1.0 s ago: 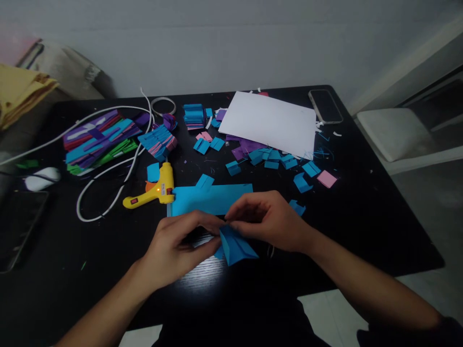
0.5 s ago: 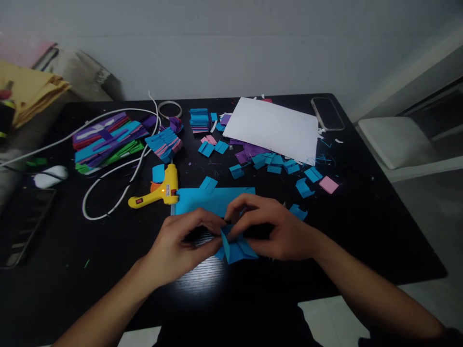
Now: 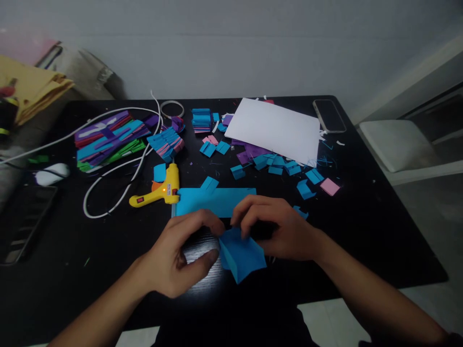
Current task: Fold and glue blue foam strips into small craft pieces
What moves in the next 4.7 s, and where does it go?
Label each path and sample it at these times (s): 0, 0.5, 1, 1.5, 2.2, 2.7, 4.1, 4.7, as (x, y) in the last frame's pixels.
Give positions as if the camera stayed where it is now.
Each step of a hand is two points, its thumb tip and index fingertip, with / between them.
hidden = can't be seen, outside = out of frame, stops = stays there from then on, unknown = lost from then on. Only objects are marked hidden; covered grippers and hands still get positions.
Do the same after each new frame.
folded blue foam strip: (237, 251) (230, 266) (220, 260) (222, 261) (224, 259) (229, 252) (228, 266) (233, 242)
left hand: (213, 248)/(222, 236) (224, 251)/(223, 244) (215, 237)/(222, 237) (215, 237)/(221, 235) (219, 236)/(222, 228) (218, 235)/(225, 233) (222, 249)/(224, 253) (202, 253)/(225, 234)
right hand: (240, 249)/(243, 241) (235, 249)/(234, 252) (231, 243)/(231, 236) (235, 241)/(229, 239) (233, 242)/(223, 241) (234, 245)/(229, 237) (230, 251)/(226, 248) (234, 240)/(231, 229)

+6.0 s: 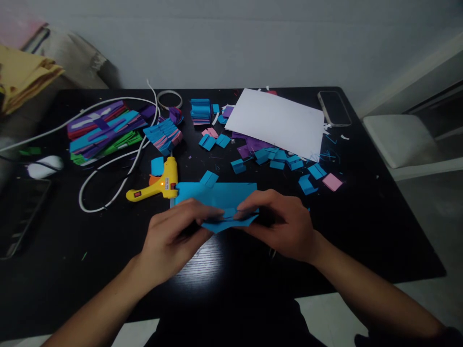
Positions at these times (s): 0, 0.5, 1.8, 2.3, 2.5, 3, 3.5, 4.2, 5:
folded blue foam strip: (229, 220) (226, 212) (231, 207) (237, 199) (235, 201) (220, 210) (202, 197) (220, 203) (222, 209)
left hand: (215, 225)/(223, 212) (205, 221)/(223, 224) (218, 211)/(215, 221) (214, 213)/(212, 224) (212, 204)/(212, 212) (220, 211)/(204, 223) (204, 197)/(193, 212) (219, 209)/(212, 210) (201, 216)/(208, 206)
right hand: (236, 226)/(237, 211) (225, 225)/(235, 218) (226, 213)/(238, 219) (232, 203)/(247, 211) (230, 206)/(244, 213) (223, 217)/(228, 217) (233, 204)/(237, 210) (227, 213)/(232, 212) (227, 214)/(229, 208)

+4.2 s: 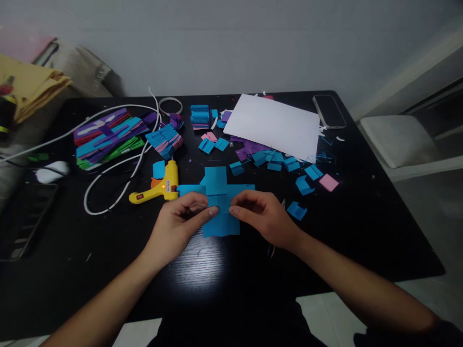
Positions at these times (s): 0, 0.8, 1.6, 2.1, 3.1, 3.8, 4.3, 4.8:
folded blue foam strip: (219, 203) (221, 210) (221, 220) (224, 220) (219, 218) (227, 208) (224, 217) (223, 219)
left hand: (218, 209)/(211, 210) (201, 216)/(207, 206) (219, 213)/(218, 209) (211, 211)/(220, 215) (215, 205)/(209, 212) (222, 213)/(219, 210) (219, 214)/(221, 211) (214, 222)/(221, 222)
right hand: (226, 213)/(231, 213) (226, 214)/(228, 209) (227, 218)/(227, 211) (226, 213)/(225, 210) (221, 221)/(227, 222) (224, 220)/(225, 199) (230, 211)/(226, 208) (224, 216)/(226, 216)

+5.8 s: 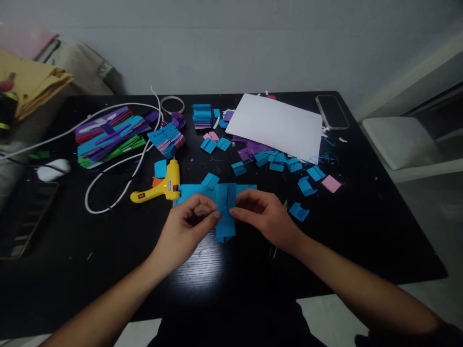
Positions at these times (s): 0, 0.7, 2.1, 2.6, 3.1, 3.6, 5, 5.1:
folded blue foam strip: (226, 211) (227, 216) (227, 219) (228, 221) (228, 222) (227, 222) (228, 211) (227, 209)
left hand: (223, 212)/(216, 215) (214, 213)/(222, 216) (222, 218)/(224, 214) (221, 215)/(223, 215) (219, 217)/(221, 215) (221, 217)/(224, 217) (216, 213)/(219, 212) (215, 209)/(217, 210)
right hand: (226, 217)/(230, 207) (236, 209)/(230, 203) (228, 215)/(228, 214) (229, 216)/(229, 216) (230, 214)/(230, 214) (229, 216)/(228, 217) (234, 208)/(235, 211) (237, 206)/(236, 207)

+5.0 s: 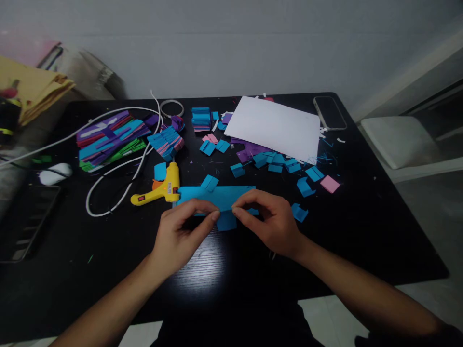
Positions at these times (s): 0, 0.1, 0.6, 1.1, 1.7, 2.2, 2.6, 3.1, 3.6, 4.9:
folded blue foam strip: (226, 212) (226, 210) (219, 208) (219, 201) (222, 206) (229, 213) (228, 214) (226, 212) (218, 206) (222, 208)
left hand: (216, 214)/(218, 214) (214, 211)/(216, 212) (212, 199)/(213, 197) (209, 204)/(214, 198) (211, 203)/(212, 203) (222, 217)/(220, 202) (223, 216)/(221, 202) (217, 207)/(218, 205) (211, 204)/(215, 202) (220, 220)/(221, 212)
right hand: (233, 210)/(233, 212) (236, 207)/(235, 209) (233, 221)/(229, 205) (234, 216)/(230, 205) (231, 213)/(232, 209) (230, 211)/(237, 204) (230, 216)/(233, 196) (230, 217)/(230, 196) (237, 218)/(230, 200) (237, 208)/(230, 202)

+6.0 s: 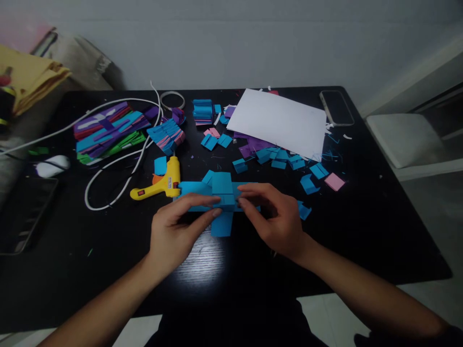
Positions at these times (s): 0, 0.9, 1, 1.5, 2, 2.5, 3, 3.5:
left hand: (219, 211)/(219, 201) (215, 202)/(212, 199) (214, 201)/(211, 198) (219, 209)/(215, 206) (225, 215)/(221, 195) (227, 214)/(222, 209) (219, 208)/(216, 208) (219, 210)/(220, 198)
right hand: (242, 203)/(237, 190) (240, 205)/(239, 191) (235, 213)/(238, 191) (231, 211)/(229, 204) (233, 212)/(238, 192) (228, 210)/(229, 208) (225, 217)/(225, 210) (226, 218)/(228, 203)

